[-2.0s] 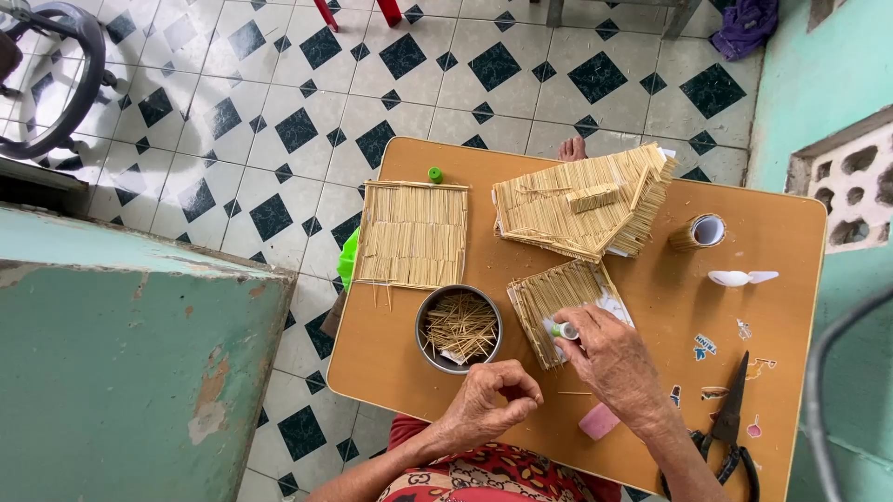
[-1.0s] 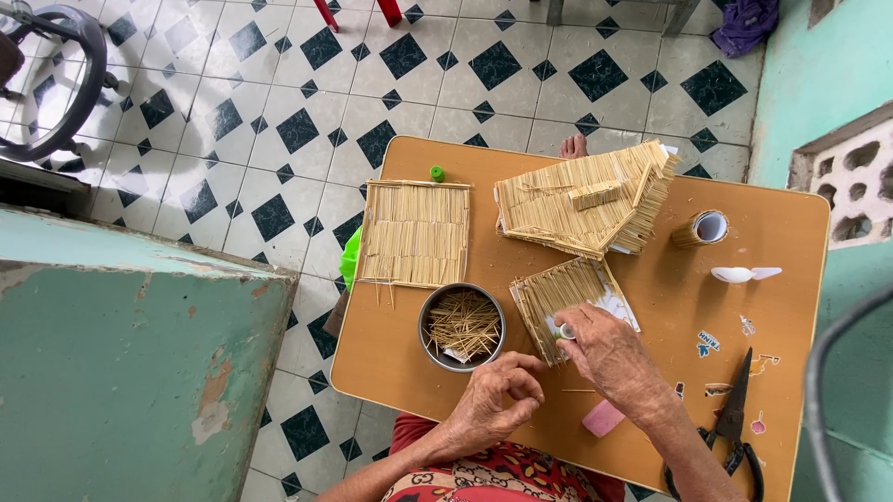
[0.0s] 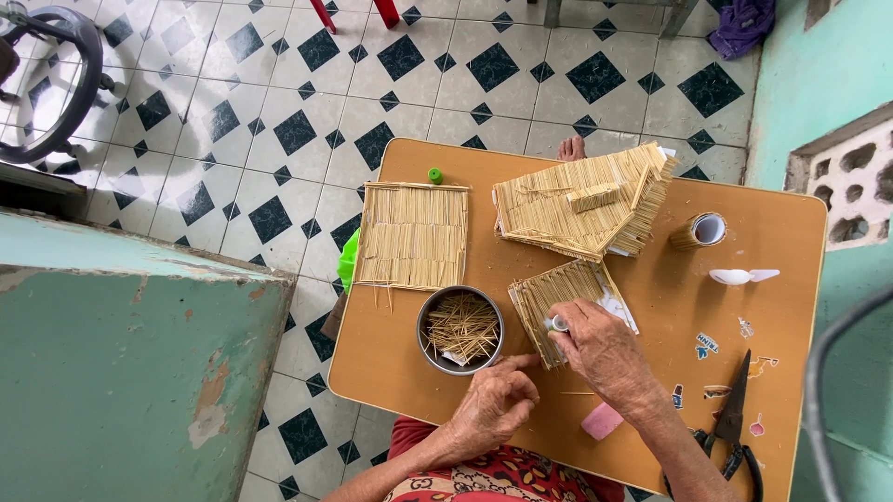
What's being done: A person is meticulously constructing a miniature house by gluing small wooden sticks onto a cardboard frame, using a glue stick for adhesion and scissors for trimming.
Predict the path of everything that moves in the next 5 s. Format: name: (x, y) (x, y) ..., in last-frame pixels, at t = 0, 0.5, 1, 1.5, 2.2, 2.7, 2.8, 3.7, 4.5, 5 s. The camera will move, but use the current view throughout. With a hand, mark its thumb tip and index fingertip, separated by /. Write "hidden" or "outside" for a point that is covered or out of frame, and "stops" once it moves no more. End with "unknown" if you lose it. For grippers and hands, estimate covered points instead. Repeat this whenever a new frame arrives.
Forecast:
green and white glue stick: (557, 323) (552, 322) (555, 326) (561, 334) (565, 334) (554, 321) (554, 321) (571, 331) (706, 342) (734, 369)
right hand: (554, 336)/(553, 317) (549, 331)/(550, 316) (552, 337)/(551, 320) (558, 345)/(556, 325) (559, 349)/(559, 328) (550, 333)/(552, 315) (550, 333)/(552, 316) (566, 336)/(572, 327) (713, 369)/(697, 323) (697, 378)/(720, 359)

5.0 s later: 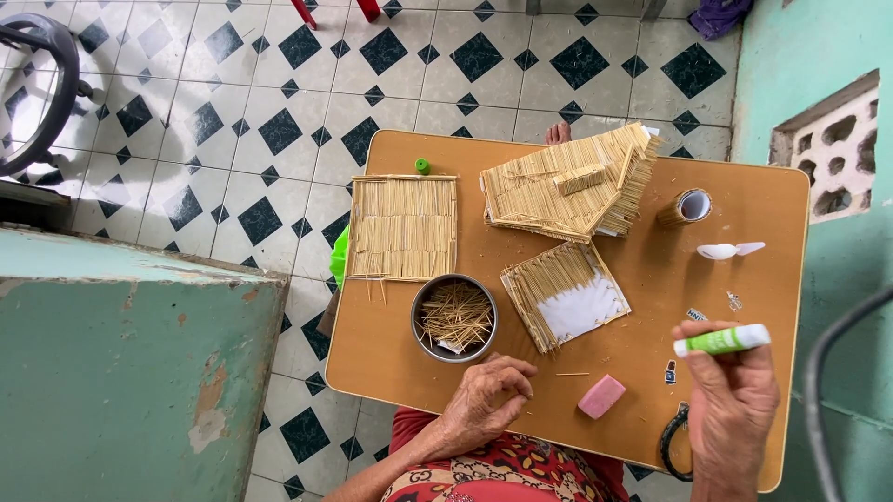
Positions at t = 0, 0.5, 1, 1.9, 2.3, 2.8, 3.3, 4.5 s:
green and white glue stick: (721, 340) (677, 323) (670, 320) stops
thin wooden stick: hidden hidden hidden (538, 396) (532, 398) (539, 404) hidden (573, 366)
left hand: (525, 396)/(525, 396) (492, 374)/(498, 377) (474, 356)/(480, 353) (544, 391)/(545, 391) (530, 394)/(531, 393) (532, 395)/(535, 397) (527, 394)/(529, 395) (523, 389)/(526, 391)
right hand: (687, 351)/(708, 332) (654, 322)/(684, 311) (647, 324)/(672, 306) (541, 403)/(548, 391) (534, 399)/(537, 403) (544, 410)/(546, 417) (577, 351)/(584, 346) (593, 392)/(593, 376)

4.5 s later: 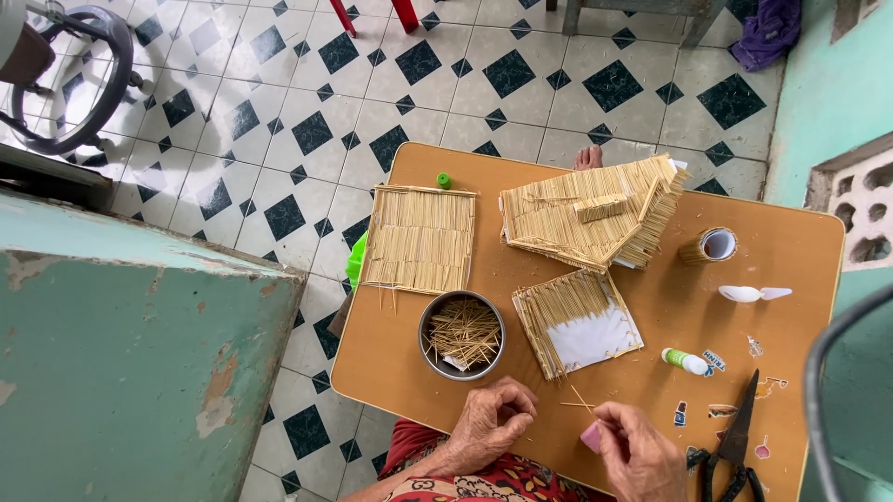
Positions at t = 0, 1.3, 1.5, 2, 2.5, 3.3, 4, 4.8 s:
thin wooden stick: (580, 397) (563, 368) (564, 365) (562, 362) (561, 362) (563, 365) (559, 358) hidden
right hand: (599, 426)/(601, 410) (569, 384)/(582, 379) (569, 382)/(586, 374) (567, 379)/(587, 371) (565, 378)/(589, 371) (577, 385)/(585, 379) (580, 389)/(590, 382) (555, 330)/(565, 332)

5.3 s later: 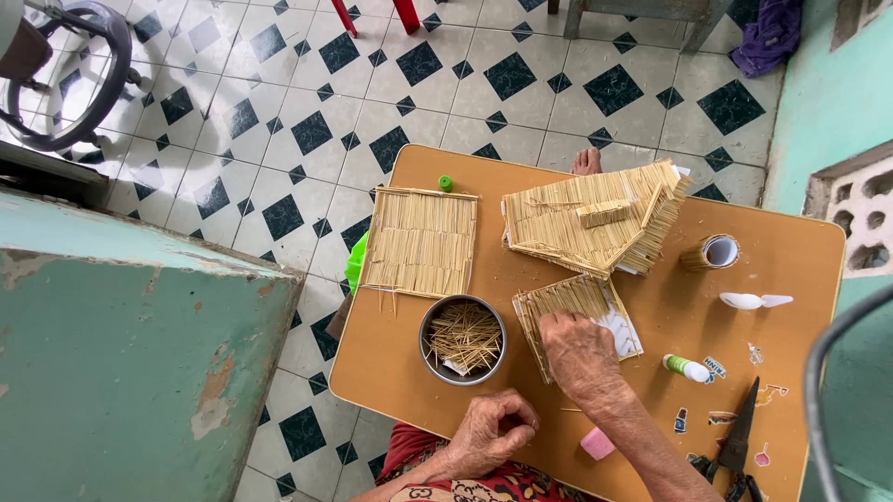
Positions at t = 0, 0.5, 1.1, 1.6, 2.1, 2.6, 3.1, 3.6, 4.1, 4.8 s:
thin wooden stick: hidden hidden (545, 427) (543, 428) (570, 393) (561, 375) stops
left hand: (527, 430)/(533, 430) (532, 431)/(536, 431) (543, 423)/(538, 421) (542, 420)/(539, 420) (531, 407)/(534, 408) stops
right hand: (562, 333)/(555, 334) (569, 350)/(587, 355) (547, 433)/(556, 435) (548, 435)/(553, 439) (580, 413)/(588, 423) (568, 393)/(579, 407) (566, 383)/(578, 395) (565, 379)/(578, 384) (573, 394)/(576, 390) (571, 391)/(573, 386)

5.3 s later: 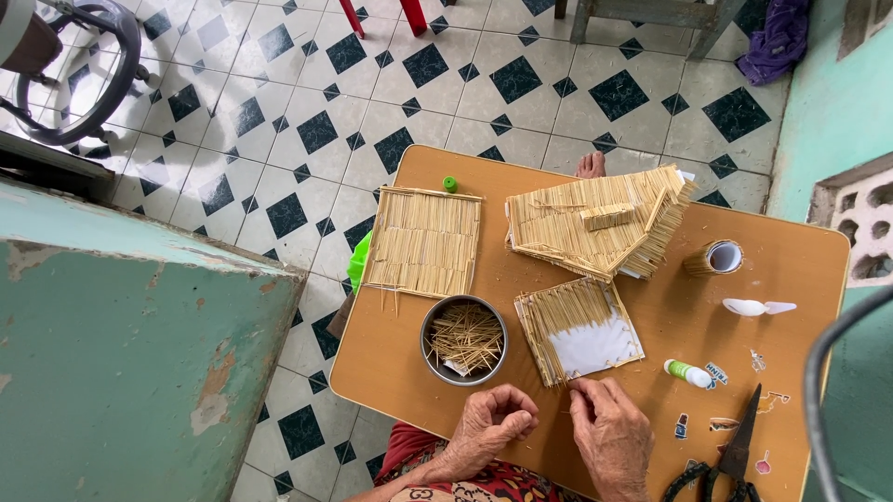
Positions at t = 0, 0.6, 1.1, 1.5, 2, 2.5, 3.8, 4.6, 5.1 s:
right hand: (575, 392)/(575, 385) (576, 390)/(583, 391) (572, 387)/(581, 388) (572, 386)/(583, 387) (594, 384)/(581, 358) (584, 361)/(566, 353) (583, 364)/(563, 356) stops

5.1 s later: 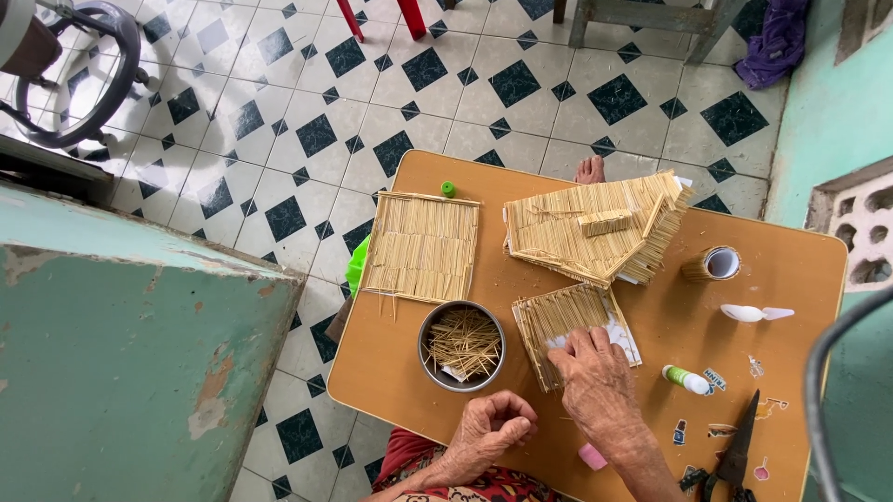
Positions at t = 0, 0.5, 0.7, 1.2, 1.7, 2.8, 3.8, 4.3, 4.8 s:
thin wooden stick: (568, 418) (568, 418) (568, 418) (568, 415) hidden (554, 415) (563, 385) (566, 384) (640, 417)
left hand: (528, 418)/(533, 422) (528, 420)/(531, 422) (528, 437)/(531, 437) (513, 449)/(518, 451) (549, 436)/(546, 436) (539, 417)/(540, 418) (524, 408)/(530, 415) (523, 410)/(527, 415) (526, 415)/(525, 423)
right hand: (585, 372)/(560, 362) (585, 387)/(583, 365) (600, 420)/(603, 407) (577, 414)/(589, 413) (560, 432)/(559, 442) (561, 414)/(556, 415) (568, 390)/(564, 392) (569, 388)/(567, 389) (652, 413)/(657, 418)

